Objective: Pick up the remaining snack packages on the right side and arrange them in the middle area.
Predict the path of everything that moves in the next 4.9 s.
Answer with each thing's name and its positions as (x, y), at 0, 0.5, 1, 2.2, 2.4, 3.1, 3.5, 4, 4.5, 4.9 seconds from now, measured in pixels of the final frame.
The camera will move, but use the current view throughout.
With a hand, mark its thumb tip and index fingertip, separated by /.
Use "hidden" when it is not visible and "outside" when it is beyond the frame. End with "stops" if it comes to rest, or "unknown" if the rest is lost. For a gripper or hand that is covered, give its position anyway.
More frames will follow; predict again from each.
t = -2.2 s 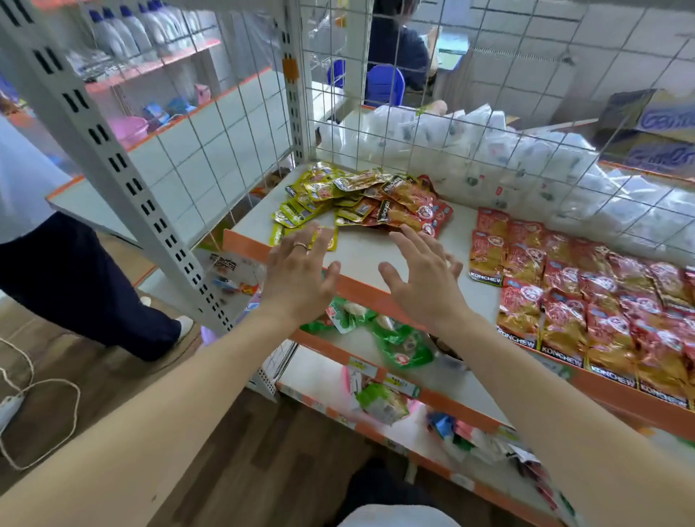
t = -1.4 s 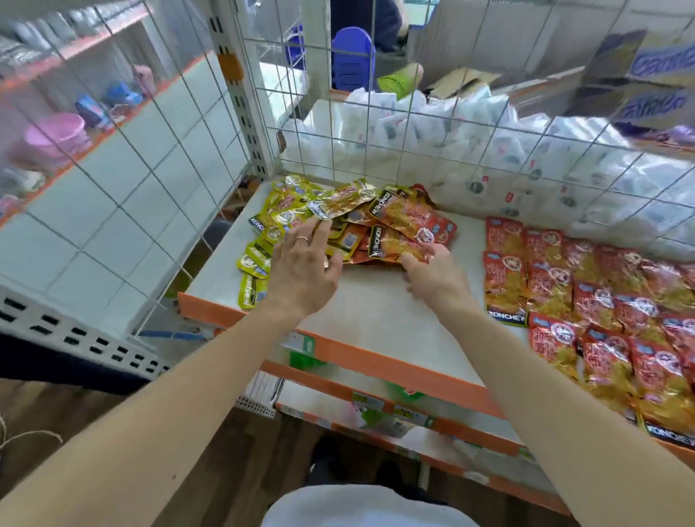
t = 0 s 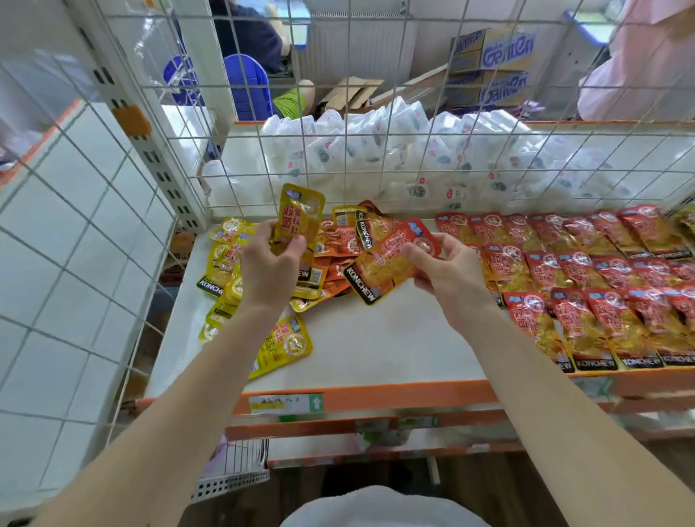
yellow KONCHEW snack packet: (298, 226) (413, 265) (676, 316) outside outside outside outside outside outside outside
red KONCHEW snack packet: (391, 261) (502, 286) outside outside stops
left hand: (299, 234)/(298, 230) (411, 261)/(413, 260) (676, 311)/(676, 316) outside outside outside outside outside outside outside
right hand: (400, 247)/(411, 242) (506, 271)/(496, 263) outside outside outside outside outside outside outside outside

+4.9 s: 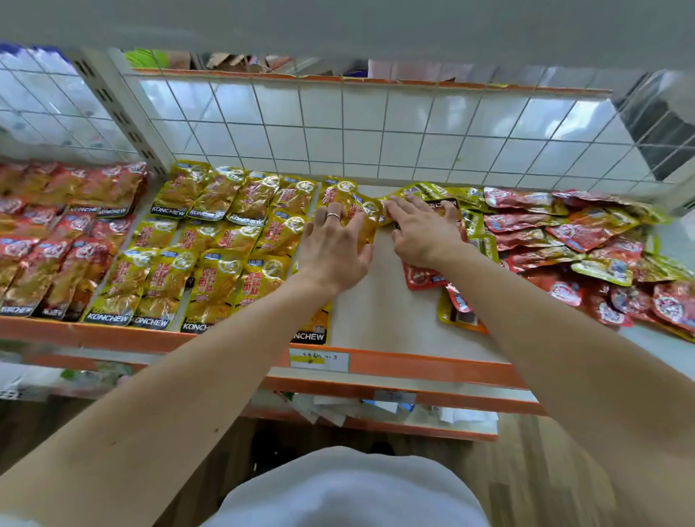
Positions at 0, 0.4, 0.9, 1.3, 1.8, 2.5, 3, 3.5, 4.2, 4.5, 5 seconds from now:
yellow KONCHEW snack packet: (367, 217) (376, 222) (370, 216) (368, 207) (374, 201) stops
yellow KONCHEW snack packet: hidden hidden hidden hidden hidden hidden (460, 223) (402, 207) (355, 262) (366, 257) (371, 262)
red KONCHEW snack packet: hidden hidden hidden hidden hidden hidden (493, 263) (504, 216) (426, 257) (423, 260) (421, 266)
left hand: (369, 242)/(360, 210) (380, 229)/(370, 206) (341, 227)/(342, 200) (339, 229)/(337, 202) (360, 235)/(357, 200) (434, 223)/(427, 192) (436, 233)/(445, 212) (396, 211)/(393, 197) (356, 244)/(341, 234) (360, 239)/(352, 224) (368, 258)/(357, 252)
right hand: (396, 228)/(389, 197) (429, 232)/(419, 198) (371, 236)/(367, 209) (379, 228)/(370, 198) (396, 232)/(394, 198) (496, 267)/(449, 229) (527, 274)/(493, 231) (491, 231)/(498, 222) (430, 247)/(426, 240) (424, 251)/(421, 245) (422, 257)/(417, 251)

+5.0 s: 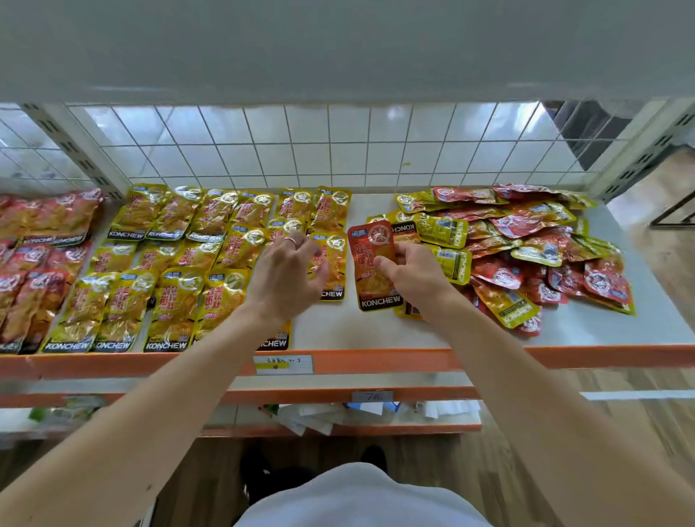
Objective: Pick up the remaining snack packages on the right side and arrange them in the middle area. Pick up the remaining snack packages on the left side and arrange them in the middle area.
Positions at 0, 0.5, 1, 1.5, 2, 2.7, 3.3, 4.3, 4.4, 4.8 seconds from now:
red KONCHEW snack packet: (375, 265) (362, 258) (194, 277) outside outside outside outside outside stops
left hand: (325, 262)/(315, 258) (325, 278)/(321, 253) (128, 299)/(122, 259) outside outside outside outside outside outside outside
right hand: (374, 257)/(370, 252) (360, 248)/(359, 243) (199, 268)/(190, 261) outside outside outside outside outside outside outside

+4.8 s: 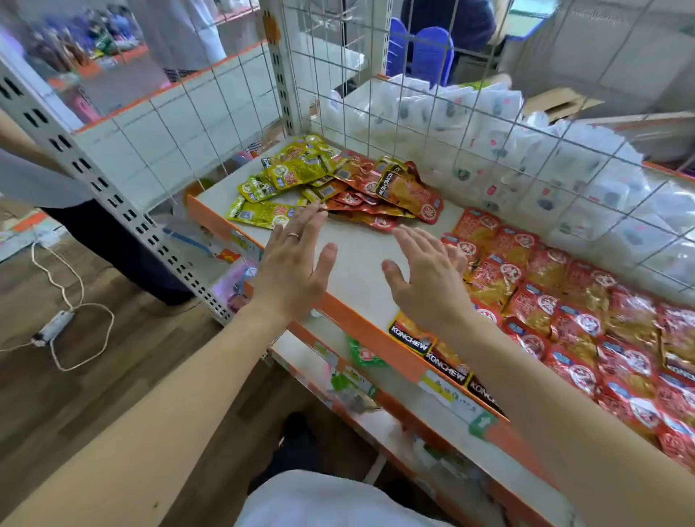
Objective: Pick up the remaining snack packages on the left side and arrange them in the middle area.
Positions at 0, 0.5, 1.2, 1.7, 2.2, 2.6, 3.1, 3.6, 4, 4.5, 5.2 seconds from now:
yellow KONCHEW snack packet: (298, 171) (298, 171) (307, 169) (280, 143) (331, 187) (354, 209) (387, 222) (416, 209) (399, 206) (400, 202) (400, 231)
red KONCHEW snack packet: hidden (339, 163) (338, 156) (340, 162) (370, 219) (425, 238) (439, 239) (444, 223) (433, 221) stops
left hand: (330, 243)/(323, 213) (265, 204)/(257, 175) (286, 190)/(296, 166) (277, 143)/(277, 141) (321, 175)/(318, 161) (348, 198)/(347, 182) (388, 210)/(395, 209) (422, 193)/(416, 200) (406, 190)/(402, 197) (405, 188)/(411, 183) (402, 220)/(405, 214)
right hand: (386, 257)/(395, 223) (311, 205)/(320, 186) (345, 188)/(344, 170) (352, 164)/(359, 128) (377, 206)/(394, 198) (436, 236)/(448, 242) (437, 238)/(455, 224) (442, 223)/(459, 212) (428, 217)/(448, 221) (419, 227)/(435, 219) (428, 247)/(449, 230)

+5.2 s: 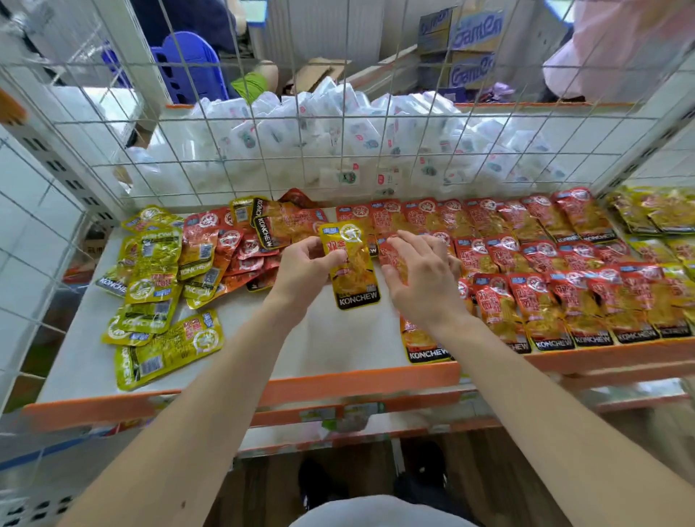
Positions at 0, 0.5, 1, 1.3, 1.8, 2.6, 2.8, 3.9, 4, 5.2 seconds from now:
yellow KONCHEW snack packet: (350, 264) (468, 279) outside outside outside outside outside outside stops
left hand: (346, 253)/(347, 247) (466, 264)/(471, 262) outside outside outside outside outside outside outside outside
right hand: (387, 263)/(389, 237) (505, 288)/(507, 251) outside outside outside outside outside outside outside outside

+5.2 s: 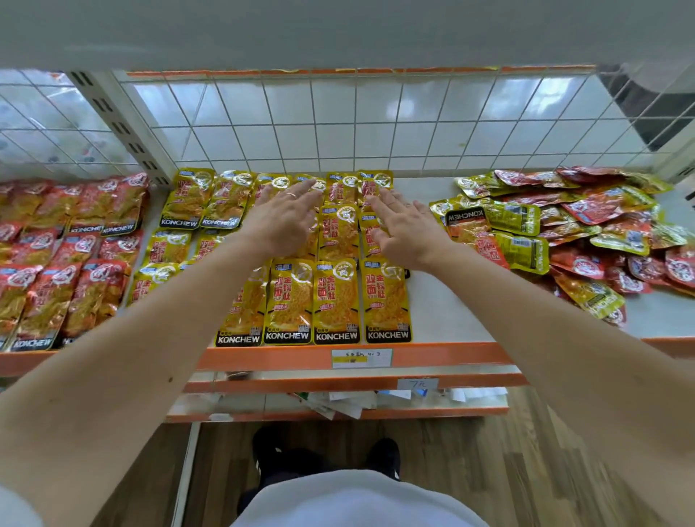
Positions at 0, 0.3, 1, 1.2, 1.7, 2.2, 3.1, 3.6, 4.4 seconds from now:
red KONCHEW snack packet: (476, 236) (476, 236) (476, 236) (476, 236) (476, 236) (476, 236) (473, 223) (422, 265) (368, 237)
yellow KONCHEW snack packet: (521, 252) (521, 252) (521, 252) (521, 252) (521, 252) (521, 252) (575, 211) (510, 249) (424, 218)
left hand: (313, 209)/(321, 185) (306, 214)/(310, 191) (321, 264)/(320, 226) (346, 301)/(345, 256) (390, 299)/(388, 248) (435, 259)/(494, 224) (482, 220)/(478, 205) (428, 276)/(426, 256) (371, 240)/(368, 231)
right hand: (373, 228)/(370, 192) (338, 246)/(330, 217) (382, 255)/(374, 216) (380, 273)/(376, 237) (441, 274)/(436, 234) (529, 286)/(534, 245) (588, 231)/(580, 233) (508, 271)/(500, 255) (428, 231)/(442, 220)

